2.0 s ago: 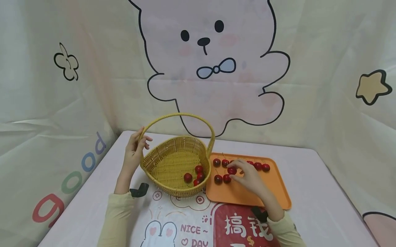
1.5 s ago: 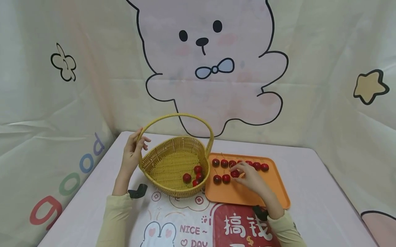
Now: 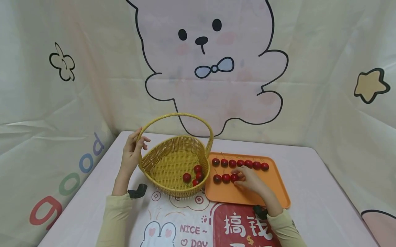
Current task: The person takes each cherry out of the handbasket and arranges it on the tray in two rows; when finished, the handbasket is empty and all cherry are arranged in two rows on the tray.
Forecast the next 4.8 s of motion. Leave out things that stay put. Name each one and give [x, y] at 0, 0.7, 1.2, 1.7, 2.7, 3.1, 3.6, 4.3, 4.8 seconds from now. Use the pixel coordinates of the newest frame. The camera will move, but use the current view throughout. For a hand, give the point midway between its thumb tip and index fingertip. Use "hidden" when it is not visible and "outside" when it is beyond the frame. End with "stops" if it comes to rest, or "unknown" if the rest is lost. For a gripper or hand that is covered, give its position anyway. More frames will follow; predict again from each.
red cherry: [187, 178] [187, 178] [187, 178] [187, 178] [187, 178] [187, 178] [185, 177] [184, 172] [184, 169]
right hand: [236, 179] [235, 173] [223, 172] [210, 172] [189, 175] [188, 175] [186, 177] [184, 174] [185, 171]

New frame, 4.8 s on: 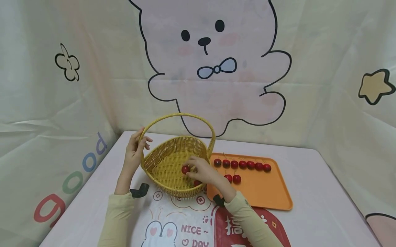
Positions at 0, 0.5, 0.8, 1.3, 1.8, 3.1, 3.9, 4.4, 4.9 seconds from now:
red cherry: [186, 169] [190, 169] [194, 168] [202, 167] [210, 168] [243, 176] [245, 179] stops
right hand: [187, 171] [191, 170] [195, 169] [202, 169] [211, 170] [245, 177] [248, 180] [248, 179] [239, 173]

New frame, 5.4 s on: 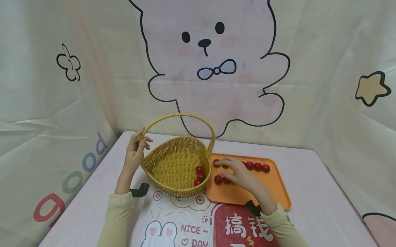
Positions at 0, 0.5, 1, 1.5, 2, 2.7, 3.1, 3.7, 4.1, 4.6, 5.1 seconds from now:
red cherry: [197, 183] [197, 183] [197, 183] [197, 183] [195, 183] [194, 184] [190, 178] [193, 167] [196, 164] [205, 163] [218, 165]
right hand: [220, 170] [202, 173] [196, 175] [196, 181] [196, 183] [194, 185] [192, 179] [193, 168] [196, 166] [206, 165] [219, 167]

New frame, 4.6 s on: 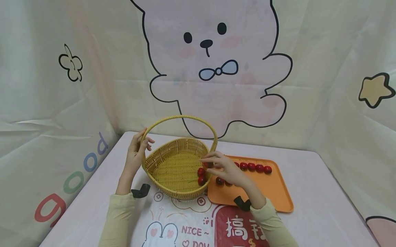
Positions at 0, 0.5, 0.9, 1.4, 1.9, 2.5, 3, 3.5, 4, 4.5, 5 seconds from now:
red cherry: [207, 165] [220, 166] [229, 168] [242, 172] [252, 175] [256, 181] stops
right hand: [207, 167] [221, 169] [229, 171] [240, 174] [254, 178] [259, 182] [256, 182] [257, 183] [250, 174] [230, 172] [213, 172]

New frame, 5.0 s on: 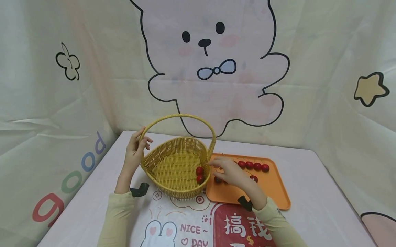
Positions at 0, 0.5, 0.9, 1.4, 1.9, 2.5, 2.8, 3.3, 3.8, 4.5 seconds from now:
red cherry: [200, 171] [200, 171] [200, 171] [200, 171] [198, 170] [192, 170] [192, 169] [187, 167] [187, 165] [193, 161]
right hand: [212, 170] [199, 170] [195, 170] [197, 168] [198, 169] [193, 172] [192, 171] [188, 168] [188, 166] [193, 163]

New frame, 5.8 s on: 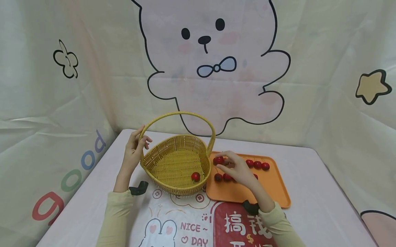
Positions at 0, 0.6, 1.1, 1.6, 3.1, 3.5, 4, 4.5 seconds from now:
red cherry: [220, 161] [236, 163] [249, 168] [260, 173] [262, 178] [262, 178] hidden hidden
right hand: [220, 163] [236, 166] [250, 170] [261, 174] [265, 179] [265, 175] [252, 168] [233, 164]

